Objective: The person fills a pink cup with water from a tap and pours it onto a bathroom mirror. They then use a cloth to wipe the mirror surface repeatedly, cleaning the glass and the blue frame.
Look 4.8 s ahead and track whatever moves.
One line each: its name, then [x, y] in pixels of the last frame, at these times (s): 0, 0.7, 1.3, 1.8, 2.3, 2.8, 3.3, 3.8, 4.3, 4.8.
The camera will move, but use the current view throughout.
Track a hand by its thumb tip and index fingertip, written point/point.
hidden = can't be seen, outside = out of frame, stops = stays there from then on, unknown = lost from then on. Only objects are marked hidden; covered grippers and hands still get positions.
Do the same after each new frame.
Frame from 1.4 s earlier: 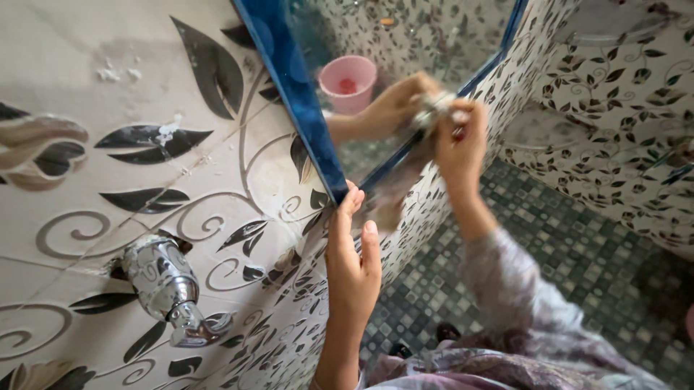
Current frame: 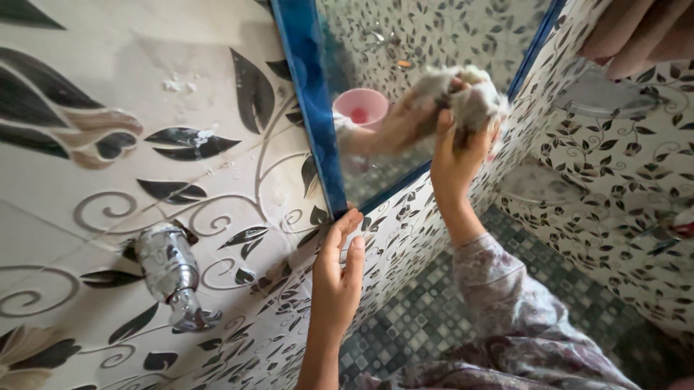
crumpled off-white cloth: [475, 105] [385, 178] [328, 239] [343, 217] [461, 136] [448, 136] [402, 166] [393, 171] [382, 153] [383, 163]
left hand: [357, 239]/[355, 213] [340, 239]/[345, 215] [310, 240]/[322, 216] [297, 242]/[305, 204] [308, 239]/[312, 205] [310, 238]/[314, 203] [307, 234]/[321, 204] [303, 237]/[321, 205] [298, 236]/[318, 205] [305, 235]/[325, 207]
right hand: [444, 121]/[467, 101] [352, 179]/[357, 171] [342, 241]/[334, 219] [330, 223]/[333, 198] [454, 137]/[462, 127] [446, 142]/[456, 120] [405, 173]/[399, 149] [391, 176]/[380, 152] [389, 162]/[372, 138] [393, 186]/[374, 158]

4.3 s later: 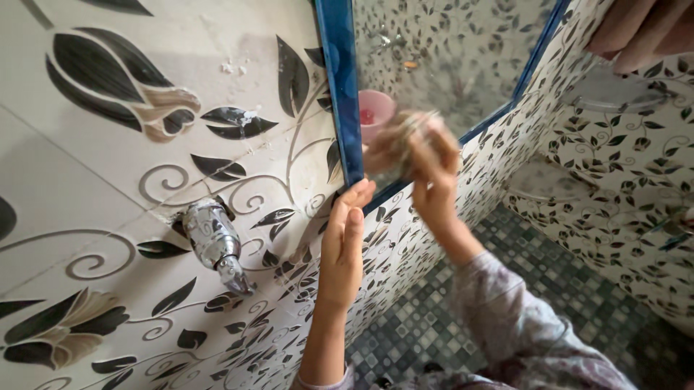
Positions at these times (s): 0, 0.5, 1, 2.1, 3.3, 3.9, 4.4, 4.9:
crumpled off-white cloth: [423, 139] [419, 151] [471, 89] [423, 127] [370, 251] [370, 238] [387, 215] [385, 214]
left hand: [354, 209]/[367, 185] [359, 209]/[372, 187] [364, 207]/[373, 189] [365, 206]/[369, 193] [339, 224]/[357, 204] [337, 225]/[357, 206] [338, 227]/[358, 206] [344, 225]/[358, 203]
right hand: [427, 148]/[416, 124] [427, 172]/[412, 145] [469, 122]/[468, 86] [424, 157]/[418, 126] [356, 245]/[365, 235] [357, 245]/[369, 240] [393, 209]/[402, 204] [395, 208]/[400, 206]

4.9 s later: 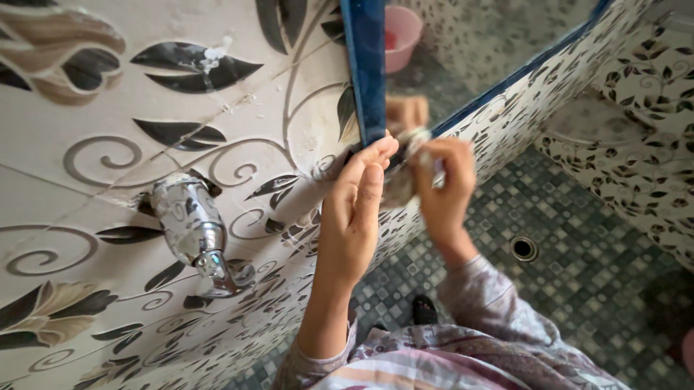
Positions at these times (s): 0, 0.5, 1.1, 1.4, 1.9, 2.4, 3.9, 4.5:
crumpled off-white cloth: [412, 160] [436, 139] [570, 50] [483, 119] [472, 86] [481, 57] [507, 53] outside
left hand: [373, 167]/[389, 143] [391, 170]/[390, 138] [402, 171]/[401, 144] [410, 170]/[410, 144] [412, 170]/[406, 146] [409, 169]/[404, 145] [412, 168]/[413, 143] [413, 167]/[413, 142]
right hand: [424, 154]/[431, 151] [443, 137]/[449, 128] [564, 40]/[573, 38] [495, 105]/[500, 103] [476, 102]/[478, 78] [481, 86]/[480, 55] [515, 55]/[543, 14] [543, 12]/outside

